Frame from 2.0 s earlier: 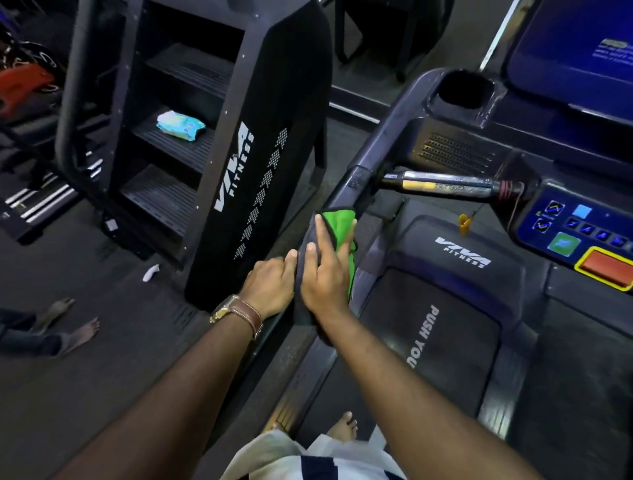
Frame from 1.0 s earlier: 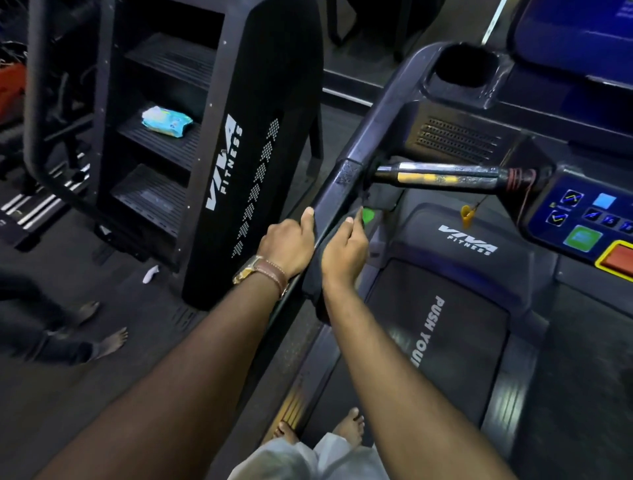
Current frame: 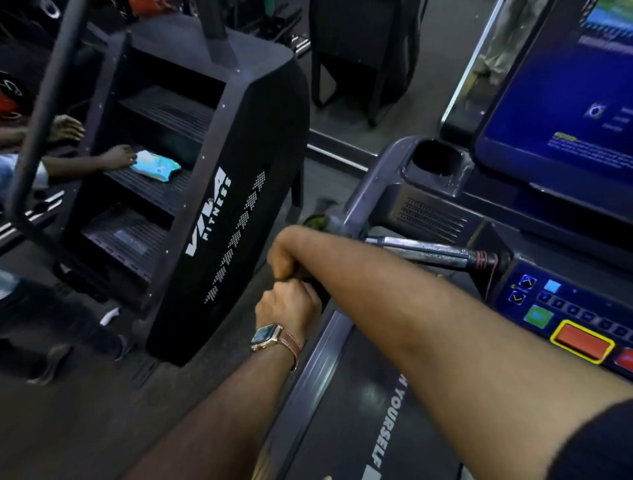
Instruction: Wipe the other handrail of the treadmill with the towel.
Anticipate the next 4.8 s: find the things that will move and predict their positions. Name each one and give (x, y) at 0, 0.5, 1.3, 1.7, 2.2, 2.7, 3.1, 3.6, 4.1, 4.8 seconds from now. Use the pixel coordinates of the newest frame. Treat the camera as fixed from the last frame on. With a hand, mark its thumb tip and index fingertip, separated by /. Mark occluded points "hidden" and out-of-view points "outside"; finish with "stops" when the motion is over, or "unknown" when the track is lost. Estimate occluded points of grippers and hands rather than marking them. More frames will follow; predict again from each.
green and grey towel: (321, 230) (330, 231) (342, 252) (338, 258) (334, 283) (334, 302) (349, 264) (424, 252) (472, 246) (461, 247)
left hand: (303, 281)/(298, 294) (304, 278)/(299, 290) (314, 269)/(301, 288) (295, 274)/(291, 287) (309, 267)/(299, 289) (314, 271)/(301, 274) (330, 270)/(321, 250) (361, 258)/(358, 206) (371, 255)/(381, 231) (366, 251)/(371, 239)
right hand: (291, 272)/(299, 267) (288, 263)/(297, 258) (330, 252)/(331, 233) (323, 259)/(324, 241) (334, 269)/(336, 271) (348, 279)/(348, 271) (359, 256)/(369, 234) (373, 253)/(384, 243) (397, 239)/(429, 244) (449, 252)/(440, 245)

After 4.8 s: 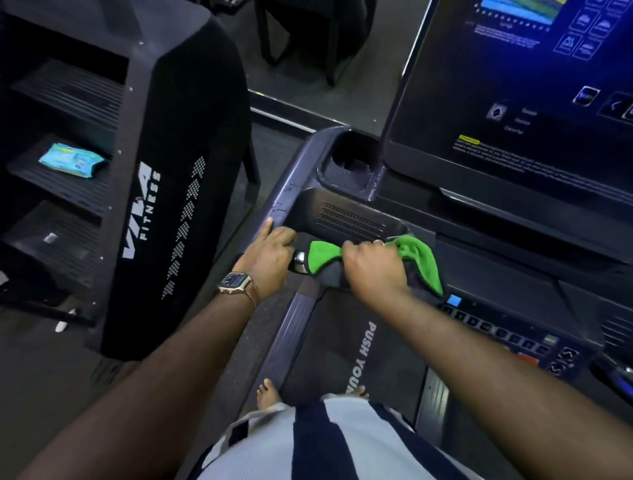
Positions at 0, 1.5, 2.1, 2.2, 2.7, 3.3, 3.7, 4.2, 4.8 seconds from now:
green and grey towel: (374, 259) (352, 255) (358, 263) (338, 262) (331, 258) (316, 176) (301, 185) (291, 202) (280, 181)
left hand: (282, 267)/(287, 253) (288, 279)/(291, 239) (273, 260)/(285, 242) (268, 251)/(283, 227) (264, 240)/(276, 229) (228, 209)/(239, 207) (223, 200)/(246, 215) (195, 210)/(231, 221) (269, 183)/(264, 179)
right hand: (362, 266)/(354, 258) (334, 280)/(338, 253) (334, 279)/(331, 257) (305, 279)/(306, 262) (297, 264)/(297, 263) (261, 203)/(267, 185) (258, 219)/(259, 202) (263, 234)/(253, 220) (280, 131)/(271, 142)

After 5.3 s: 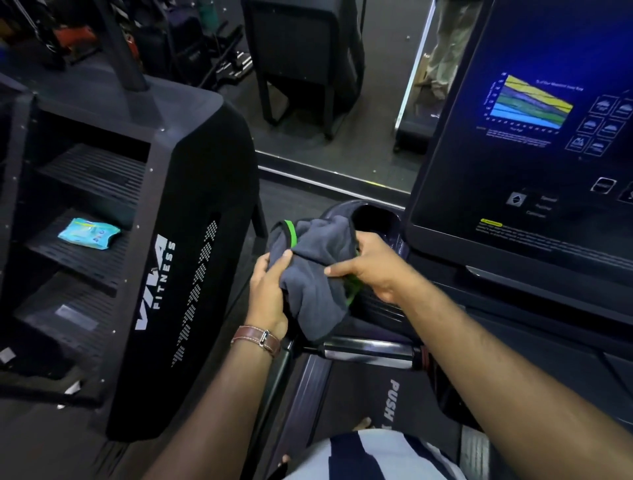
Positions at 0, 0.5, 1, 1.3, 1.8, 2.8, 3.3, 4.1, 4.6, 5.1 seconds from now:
green and grey towel: (315, 272) (319, 232) (322, 205) (325, 211) (297, 223) (314, 259) (331, 236) (341, 242) (326, 251) (351, 228)
left hand: (291, 254)/(291, 253) (260, 240)/(258, 220) (304, 252)/(281, 222) (305, 240)/(293, 205) (256, 205)/(287, 201) (276, 259)/(269, 235) (295, 255)/(284, 242) (315, 250)/(322, 231) (254, 251)/(277, 263) (251, 248)/(278, 255)
right hand: (325, 265)/(326, 246) (343, 227)/(332, 193) (362, 175)/(345, 166) (358, 179)/(358, 167) (349, 178)/(351, 158) (365, 225)/(372, 187) (366, 160)/(360, 158) (320, 265)/(325, 232) (288, 276)/(286, 261) (323, 227)/(324, 208)

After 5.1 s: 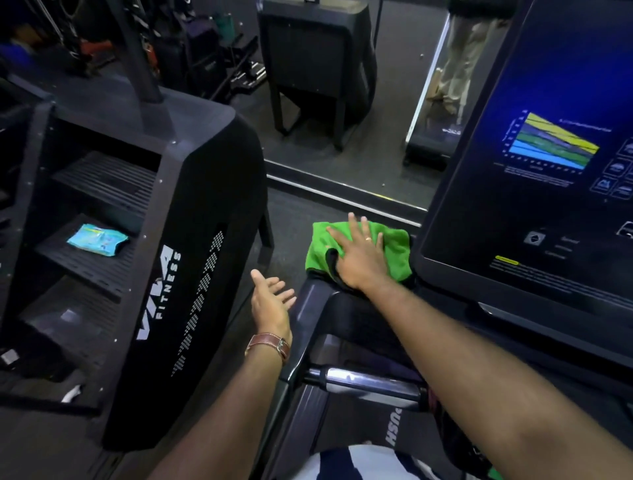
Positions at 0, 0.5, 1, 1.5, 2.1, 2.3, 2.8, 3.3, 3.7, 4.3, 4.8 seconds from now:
green and grey towel: (358, 252) (341, 259) (328, 299) (361, 272) (366, 281) (367, 273) (369, 254) (377, 252) (374, 253) (366, 245) (382, 250)
left hand: (255, 271)/(282, 278) (259, 271)/(288, 281) (240, 279)/(275, 282) (304, 279)/(310, 280) (310, 287)/(308, 274) (311, 278)/(309, 275) (311, 271)/(310, 276) stops
right hand: (329, 251)/(331, 231) (307, 270)/(311, 251) (308, 341)/(294, 314) (335, 268)/(351, 248) (357, 286)/(372, 268) (343, 281)/(365, 270) (358, 246)/(367, 260) (378, 269)/(383, 267) (369, 257)/(372, 264) (349, 241)/(359, 252) (374, 260)/(381, 255)

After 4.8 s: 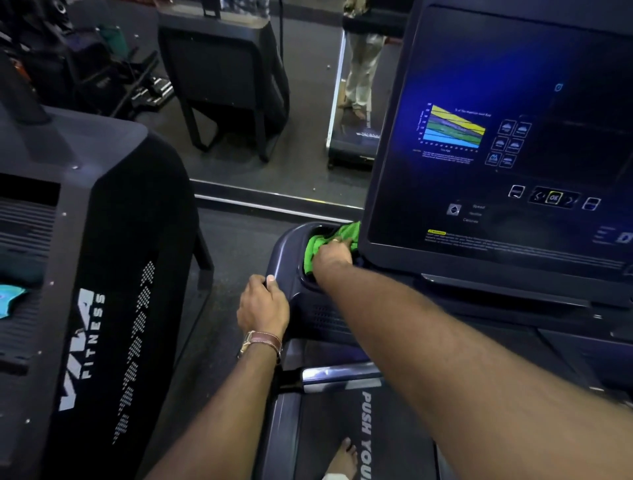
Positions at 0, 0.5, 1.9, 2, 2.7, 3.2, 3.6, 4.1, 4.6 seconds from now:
green and grey towel: (330, 245) (323, 248) (322, 224) (303, 222) (298, 239) (343, 232) (349, 236) (329, 270) (329, 272)
right hand: (325, 257)/(330, 250) (296, 252)/(311, 255) (308, 233)/(322, 216) (296, 238)/(309, 218) (291, 253)/(296, 236) (319, 262)/(323, 253) (321, 256)/(322, 249) (311, 242)/(316, 238) (319, 250)/(320, 244)

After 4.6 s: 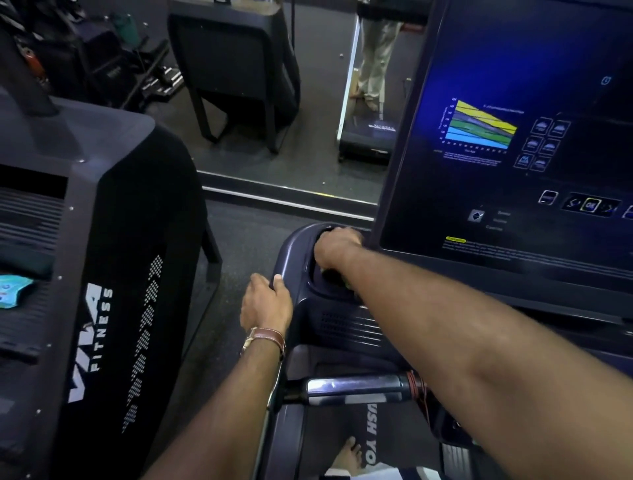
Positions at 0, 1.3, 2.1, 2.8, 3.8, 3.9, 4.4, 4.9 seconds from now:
green and grey towel: (338, 275) (361, 238) (338, 230) (315, 251) (296, 390) (290, 405) (310, 390) (344, 394)
left hand: (275, 277)/(270, 288) (254, 267)/(261, 280) (257, 269)/(265, 284) (239, 283)/(256, 291) (205, 383)/(235, 386) (194, 416)/(229, 415) outside outside/(266, 473)
right hand: (327, 253)/(329, 246) (339, 253)/(344, 240) (334, 244)/(336, 217) (311, 259)/(303, 248) (231, 440)/(218, 407) outside/(206, 450) (288, 447)/(258, 438) (343, 404)/(320, 389)

